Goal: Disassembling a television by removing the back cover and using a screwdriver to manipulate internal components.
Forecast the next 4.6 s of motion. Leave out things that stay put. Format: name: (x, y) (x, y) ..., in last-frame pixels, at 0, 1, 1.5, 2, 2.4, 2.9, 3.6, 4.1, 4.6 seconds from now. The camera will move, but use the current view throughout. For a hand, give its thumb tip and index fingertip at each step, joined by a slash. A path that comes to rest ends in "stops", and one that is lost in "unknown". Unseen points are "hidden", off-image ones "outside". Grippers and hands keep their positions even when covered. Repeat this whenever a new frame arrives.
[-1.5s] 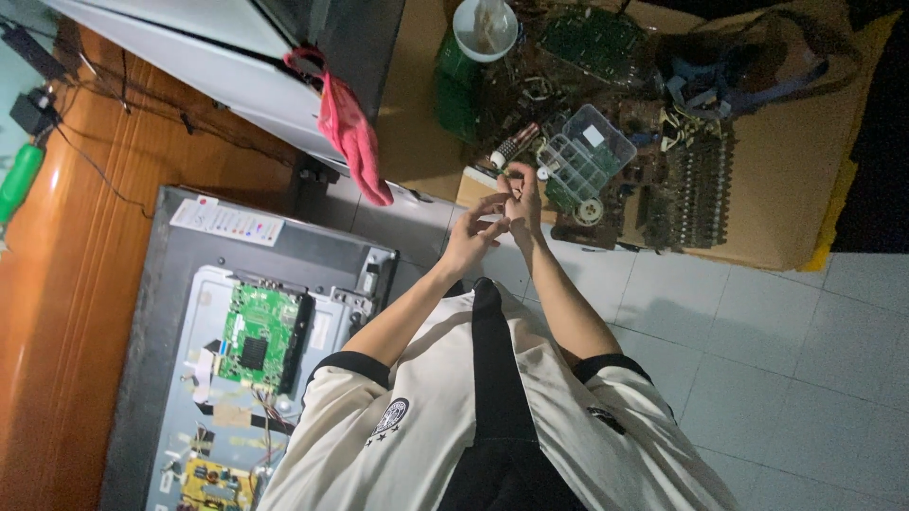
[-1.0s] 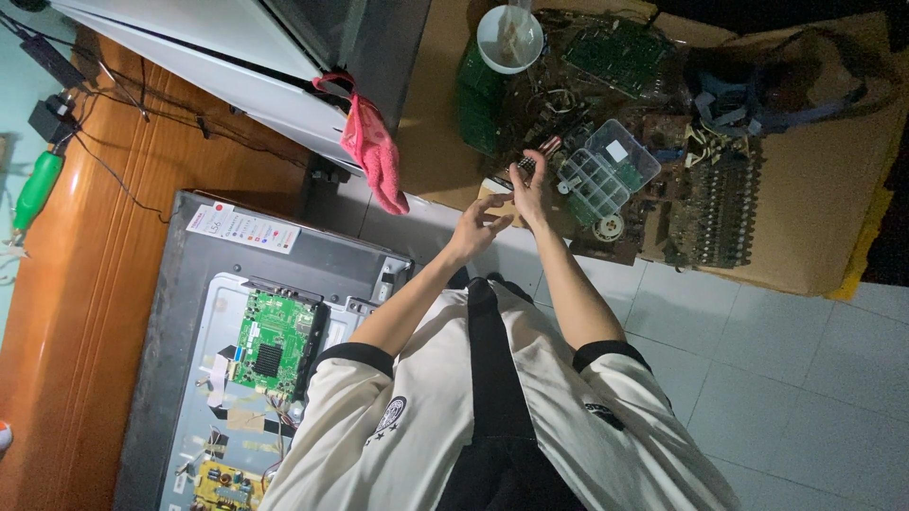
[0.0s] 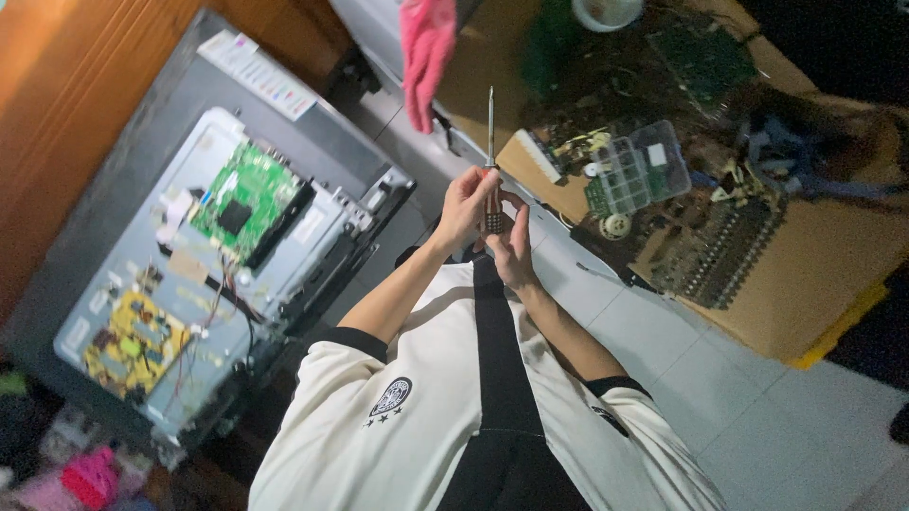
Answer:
red and white screwdriver: (491, 182) (355, 221) (320, 232) (325, 231) (305, 237) (294, 229) (300, 231) (294, 221) (293, 221)
left hand: (501, 176)/(502, 190) (350, 238)/(341, 226) (370, 237)/(321, 203) (373, 233)/(328, 197) (368, 235)/(328, 199) (366, 234)/(326, 197) (345, 225)/(331, 205) (342, 214)/(329, 204) (341, 215)/(329, 197)
right hand: (484, 234)/(501, 198) (374, 229)/(380, 209) (329, 229)/(336, 209) (335, 229)/(341, 210) (317, 238)/(307, 220) (313, 229)/(302, 211) (309, 237)/(314, 219) (303, 231)/(303, 222) (306, 233)/(302, 220)

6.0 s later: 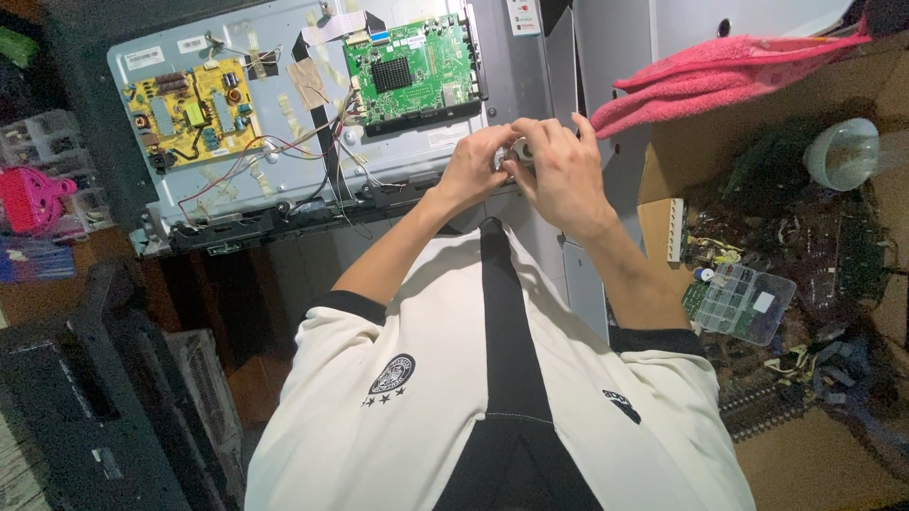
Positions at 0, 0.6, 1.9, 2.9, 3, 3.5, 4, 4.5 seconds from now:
red and white screwdriver: (520, 149) (516, 153) (522, 167) (524, 157) (525, 160) (521, 161) stops
right hand: (515, 163)/(513, 132) (511, 166)/(520, 145) (513, 175)/(512, 151) (512, 165)/(536, 151) (516, 168)/(527, 150) (513, 169)/(520, 146) stops

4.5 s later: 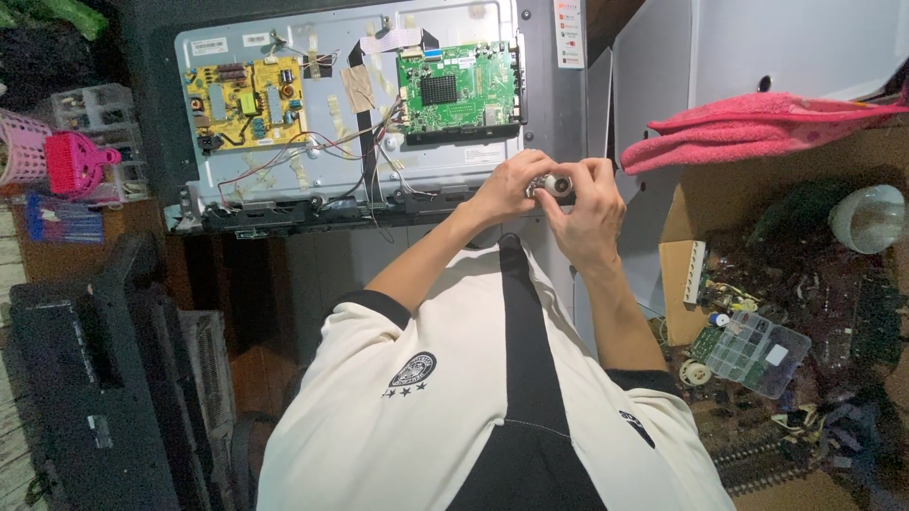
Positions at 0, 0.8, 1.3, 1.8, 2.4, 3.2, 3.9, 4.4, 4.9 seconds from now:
right hand: (542, 190)/(557, 172) (542, 182)/(564, 166) (550, 181)/(566, 160) (552, 178)/(568, 155) (542, 181)/(558, 161) (550, 176)/(564, 165) (545, 177)/(554, 169) stops

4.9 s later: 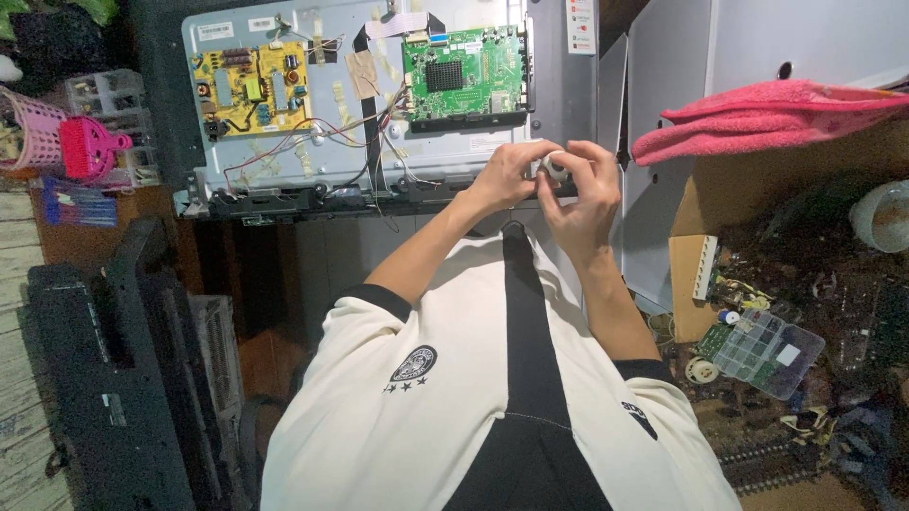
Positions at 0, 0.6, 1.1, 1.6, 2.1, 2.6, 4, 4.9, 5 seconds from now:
red and white screwdriver: (554, 166) (564, 162) (567, 165) (570, 163) (566, 162) (567, 163) (563, 167) (610, 164) (619, 164)
left hand: (559, 181)/(568, 156) (565, 177)/(576, 148) (569, 177)/(575, 152) (572, 175)/(574, 149) (567, 175)/(574, 151) (560, 177)/(567, 157) (537, 176)/(539, 169) stops
right hand: (540, 171)/(553, 156) (559, 167)/(568, 158) (553, 169)/(575, 149) (555, 166)/(579, 150) (557, 174)/(578, 147) (558, 175)/(570, 144) (555, 171)/(557, 152) (628, 152)/(655, 133) (640, 147)/(662, 134)

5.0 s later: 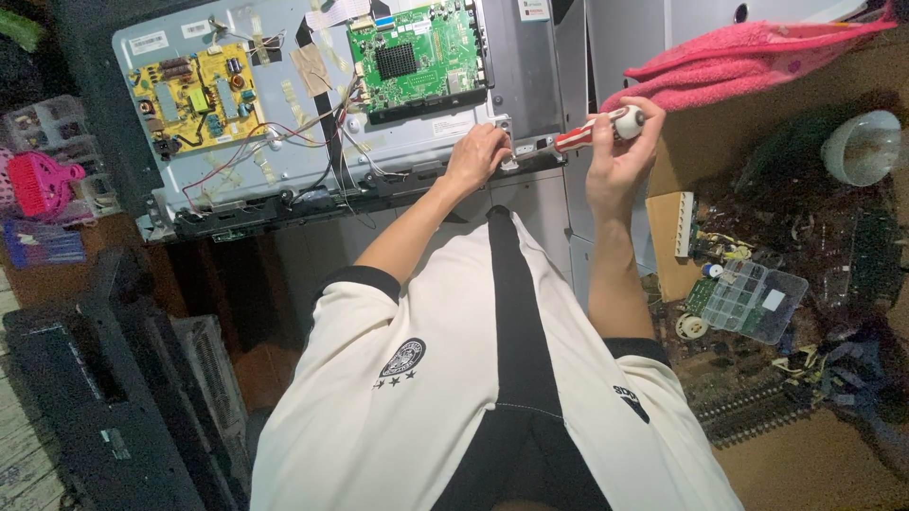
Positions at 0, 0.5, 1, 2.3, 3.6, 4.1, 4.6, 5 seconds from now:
red and white screwdriver: (579, 136) (578, 145) (591, 144) (534, 191) (548, 151) (545, 158) (547, 168) (526, 166)
small gray metal bracket: (506, 142) (507, 143) (506, 143) (504, 134) (523, 123) (523, 125) (529, 138) (511, 139)
left hand: (510, 151)/(503, 147) (509, 145)/(502, 144) (503, 143)/(501, 141) (502, 141)/(500, 131) (499, 115)/(501, 115) (501, 117)/(501, 118) (467, 112)/(466, 111) (463, 124)/(463, 123)
right hand: (598, 116)/(619, 99) (599, 117)/(613, 115) (615, 110)/(625, 115) (503, 155)/(514, 156) (524, 144)/(543, 122) (525, 151)/(536, 131) (527, 157)/(541, 153) (509, 160)/(526, 154)

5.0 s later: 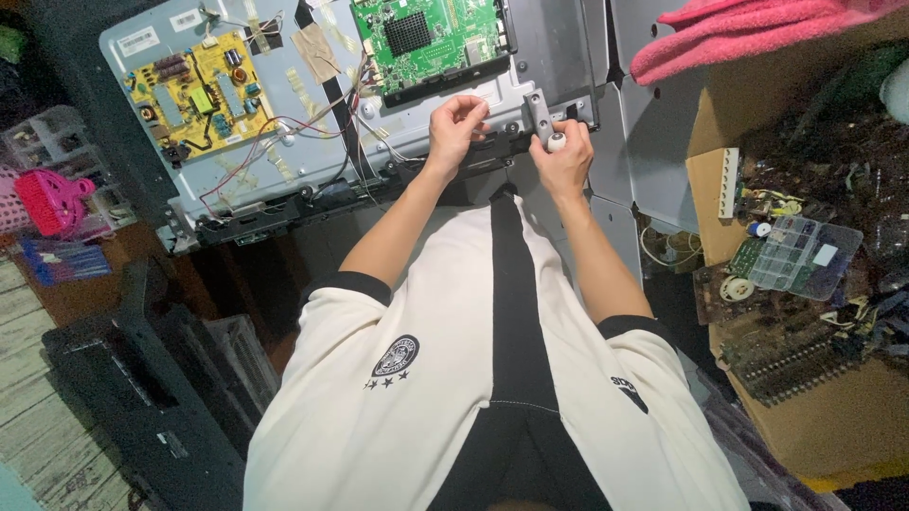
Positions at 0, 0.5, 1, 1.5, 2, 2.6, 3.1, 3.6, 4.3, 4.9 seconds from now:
red and white screwdriver: (555, 143) (545, 140) (542, 139) (539, 139) (546, 135) (593, 136) (579, 127) (580, 151) stops
left hand: (486, 105)/(485, 104) (488, 110)/(488, 107) (490, 110)/(489, 108) (494, 111)/(493, 109) (491, 111)/(490, 113) (505, 112)/(502, 109) (543, 107)/(544, 105) (545, 102)/(549, 102) (546, 114)/(548, 102) (532, 118)/(532, 114)
right hand: (537, 138)/(554, 130) (527, 137)/(545, 118) (524, 133)/(543, 103) (525, 130)/(541, 95) (529, 120)/(554, 88) (577, 121)/(576, 114) (551, 121)/(552, 110) (549, 111)/(553, 109) (544, 111)/(551, 111) (561, 112)/(556, 109)

